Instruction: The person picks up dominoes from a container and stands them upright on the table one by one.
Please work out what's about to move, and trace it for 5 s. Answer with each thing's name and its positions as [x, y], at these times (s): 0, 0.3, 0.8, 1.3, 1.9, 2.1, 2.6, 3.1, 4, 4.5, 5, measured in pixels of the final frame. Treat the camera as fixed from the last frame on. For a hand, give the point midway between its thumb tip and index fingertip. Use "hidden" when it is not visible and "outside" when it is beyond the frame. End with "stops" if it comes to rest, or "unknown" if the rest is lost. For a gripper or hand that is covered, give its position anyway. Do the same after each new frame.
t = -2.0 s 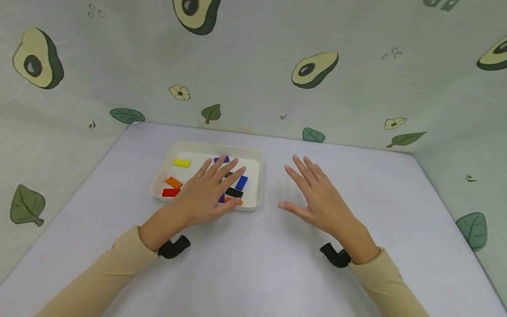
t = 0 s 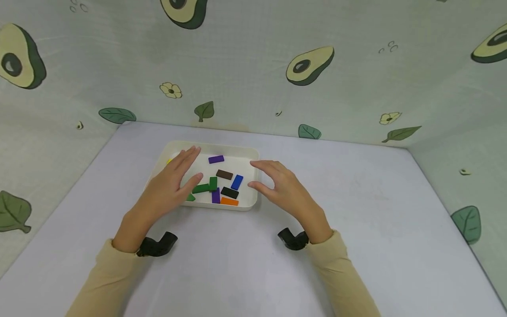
left hand: [199, 162] [194, 163] [184, 161] [172, 160] [163, 162] [160, 162] [150, 166] [150, 171] stops
right hand: [251, 176] [248, 177] [240, 176] [235, 178] [227, 187] [227, 190] [224, 192] [222, 188] [224, 195] stops

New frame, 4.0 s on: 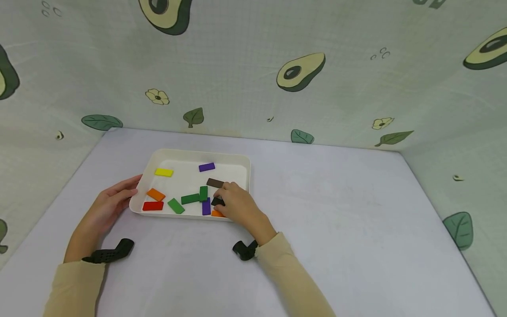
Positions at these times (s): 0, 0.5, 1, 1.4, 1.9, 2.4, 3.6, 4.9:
black domino: [219, 202] [218, 202] [218, 199] [220, 196] [227, 187] [242, 174] [267, 171] [267, 173]
right hand: [214, 205] [215, 205] [213, 203] [216, 199] [225, 190] [242, 178] [269, 170] [269, 173]

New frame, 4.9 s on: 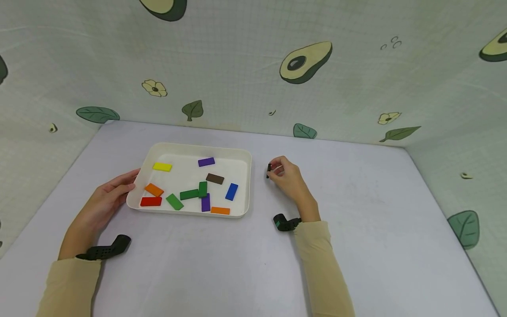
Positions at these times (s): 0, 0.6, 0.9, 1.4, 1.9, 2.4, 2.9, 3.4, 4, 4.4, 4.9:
right hand: [271, 169] [270, 169] [271, 167] [267, 163] [255, 167] [234, 179] [218, 194] [210, 206] [212, 211] stops

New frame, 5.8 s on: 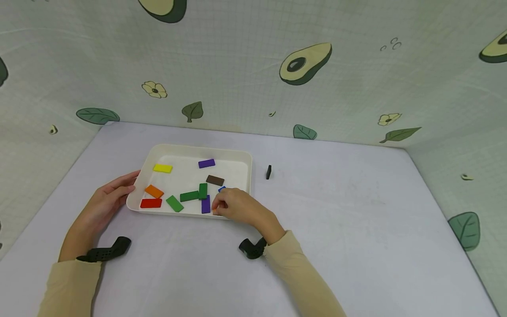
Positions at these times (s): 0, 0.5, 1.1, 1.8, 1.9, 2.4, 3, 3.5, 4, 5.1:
orange domino: [217, 212] [220, 212] [230, 210] [232, 208] [232, 209] [232, 206] [241, 190] [260, 174] [279, 165] [286, 169]
right hand: [214, 215] [215, 210] [225, 205] [230, 207] [230, 207] [231, 205] [242, 189] [263, 173] [284, 164] [289, 168]

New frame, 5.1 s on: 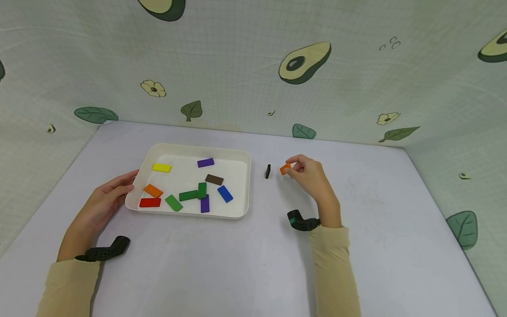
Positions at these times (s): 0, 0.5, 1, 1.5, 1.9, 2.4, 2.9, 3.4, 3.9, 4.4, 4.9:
right hand: [288, 167] [285, 171] [284, 172] [283, 169] [283, 169] [283, 168] [283, 167] [277, 163] [260, 168] [246, 175] [238, 181]

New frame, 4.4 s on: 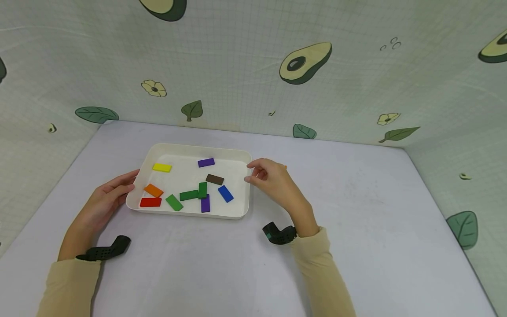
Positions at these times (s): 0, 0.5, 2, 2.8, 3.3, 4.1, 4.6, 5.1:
right hand: [247, 175] [239, 181] [218, 203] [220, 207] [221, 207] [222, 204] [221, 198] [221, 191]

